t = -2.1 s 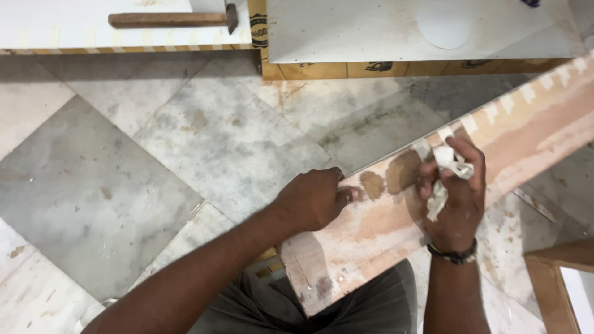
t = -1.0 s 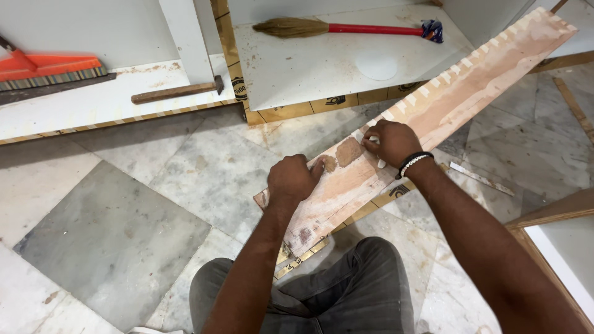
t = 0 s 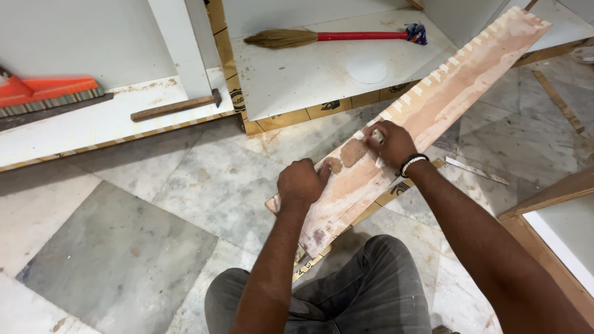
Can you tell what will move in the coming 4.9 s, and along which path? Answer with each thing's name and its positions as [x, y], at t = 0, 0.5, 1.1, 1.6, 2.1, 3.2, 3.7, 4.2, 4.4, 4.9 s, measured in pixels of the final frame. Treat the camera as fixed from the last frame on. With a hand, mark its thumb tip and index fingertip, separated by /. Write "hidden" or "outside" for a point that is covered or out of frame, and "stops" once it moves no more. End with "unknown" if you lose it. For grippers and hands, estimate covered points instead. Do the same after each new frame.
long plywood box panel: [420, 121] [417, 113] [406, 128] [422, 116] [424, 121] [423, 121] [425, 115] [415, 114] [412, 114] [418, 114]
crumpled wad of masking tape: [378, 139] [363, 129] [350, 95] [424, 133] [389, 132] hidden [381, 129] [370, 111] [370, 113] [369, 118]
right hand: [366, 141]/[371, 140] [358, 124]/[361, 125] [353, 94]/[353, 96] [409, 128]/[414, 131] [375, 132]/[381, 130] [377, 126]/[380, 127] [376, 132]/[378, 130] [371, 117]/[376, 117] [370, 117]/[376, 118] [364, 127]/[372, 123]

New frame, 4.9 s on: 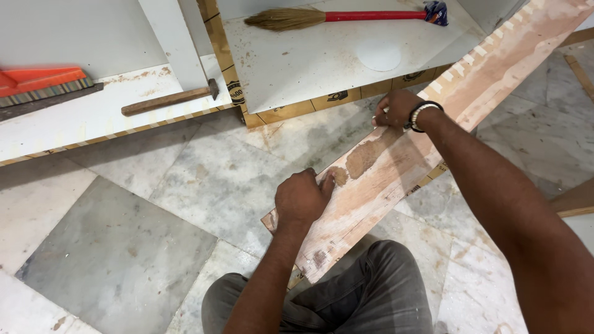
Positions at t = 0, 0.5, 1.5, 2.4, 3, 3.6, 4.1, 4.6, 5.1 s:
long plywood box panel: [434, 119] [435, 124] [448, 122] [439, 118] [438, 121] [441, 136] [414, 141] [404, 146] [344, 178]
crumpled wad of masking tape: [379, 117] [391, 118] [419, 122] [410, 99] [405, 85] [414, 229] [398, 207] [363, 204] [286, 249]
left hand: [331, 176]/[313, 186] [333, 176]/[314, 183] [335, 174]/[316, 180] [335, 173]/[317, 182] [336, 172]/[317, 181] [283, 259]/[268, 254] [289, 247]/[282, 254] [248, 230]/[243, 241] [145, 249]/[143, 266]
right hand: [372, 127]/[381, 122] [386, 86]/[386, 87] [404, 122]/[405, 120] [395, 95]/[402, 93] [414, 73]/[417, 72] [423, 212]/[416, 212] [403, 185]/[386, 199] [367, 181]/[359, 195] [283, 222]/[275, 234]

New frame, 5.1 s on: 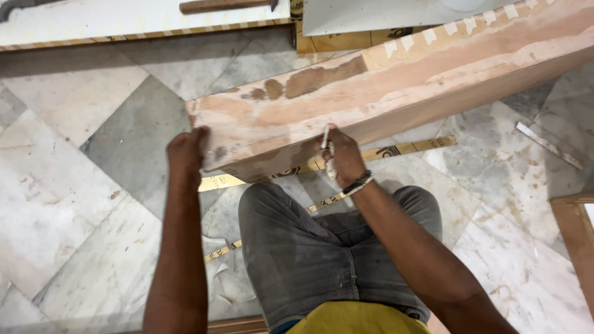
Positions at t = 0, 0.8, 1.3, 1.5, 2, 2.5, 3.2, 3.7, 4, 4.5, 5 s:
long plywood box panel: [408, 83] [357, 102] [366, 99] [368, 97] [373, 96] [373, 96] [372, 97] [372, 98] [372, 98] [370, 94] [368, 96]
crumpled wad of masking tape: [329, 153] [317, 192] [401, 97] [377, 82] [385, 83] [384, 83] stops
left hand: [203, 129]/[200, 143] [206, 130]/[196, 125] [313, 112]/[304, 101] [307, 105]/[299, 97] [325, 81]/[327, 82] [315, 80]/[316, 83] [319, 77]/[319, 79] [321, 77]/[321, 77] [319, 78]/[321, 77] [321, 90]/[318, 85] [319, 65]/[315, 71]
right hand: [331, 128]/[320, 138] [303, 174]/[293, 165] [406, 64]/[396, 80] [390, 64]/[388, 79] [397, 65]/[395, 83] stops

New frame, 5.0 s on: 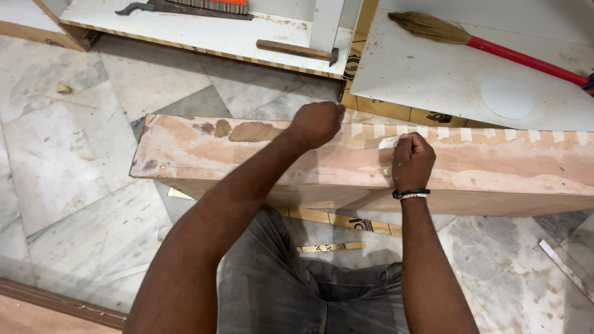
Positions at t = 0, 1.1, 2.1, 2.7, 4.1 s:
left hand: [337, 116]/[333, 120] [337, 118]/[337, 122] [336, 122]/[337, 124] [334, 128]/[330, 129] [345, 121]/[334, 123]

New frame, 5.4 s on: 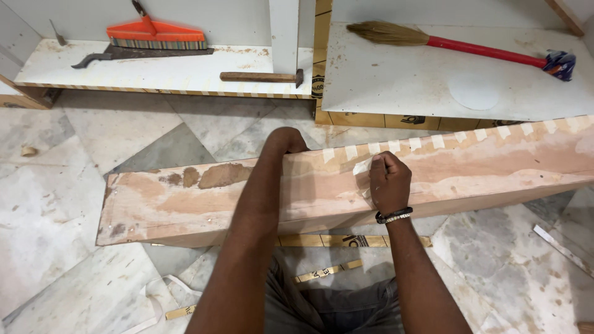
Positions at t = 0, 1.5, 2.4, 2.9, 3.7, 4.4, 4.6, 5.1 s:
long plywood box panel: [351, 178] [370, 183] [370, 183] [357, 183] [359, 182] [361, 175] stops
crumpled wad of masking tape: [363, 170] [343, 194] [410, 156] [394, 164] [396, 161] [391, 162] stops
left hand: [306, 148]/[296, 150] [350, 179]/[320, 144] [341, 176]/[342, 162] [324, 158]/[323, 161] [326, 153]/[327, 154] [326, 151]/[328, 152] [325, 154]/[328, 153] [328, 153]/[326, 145]
right hand: [376, 155]/[373, 167] [345, 186]/[339, 191] [414, 160]/[404, 150] [402, 156]/[395, 156] [400, 157]/[393, 158] [398, 159]/[392, 160] [398, 157]/[392, 158] [395, 161]/[388, 162]

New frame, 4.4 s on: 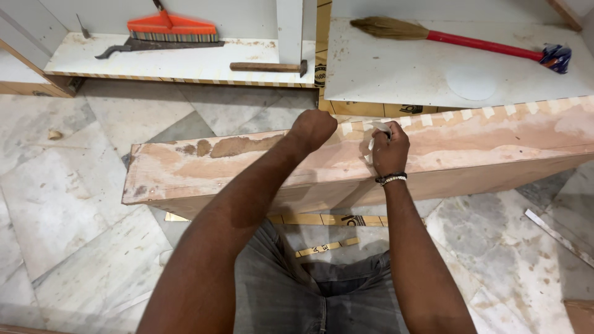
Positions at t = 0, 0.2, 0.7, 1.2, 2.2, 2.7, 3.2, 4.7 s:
long plywood box panel: [351, 150] [352, 153] [350, 152] [339, 155] [345, 156] stops
crumpled wad of masking tape: [377, 136] [378, 135] [376, 138] [378, 140] [348, 174] [326, 278] [338, 273] hidden
left hand: [319, 130]/[321, 131] [318, 133]/[321, 132] [320, 131]/[319, 124] [330, 128]/[322, 128] [339, 163]/[336, 142] [328, 270]/[330, 260] [339, 266]/[323, 237] [338, 135]/[334, 134]
right hand: [383, 133]/[377, 135] [383, 131]/[377, 133] [381, 135]/[374, 136] [382, 135]/[375, 134] [343, 165]/[353, 162] [342, 268]/[331, 265] [352, 265]/[334, 264] [401, 119]/[389, 146]

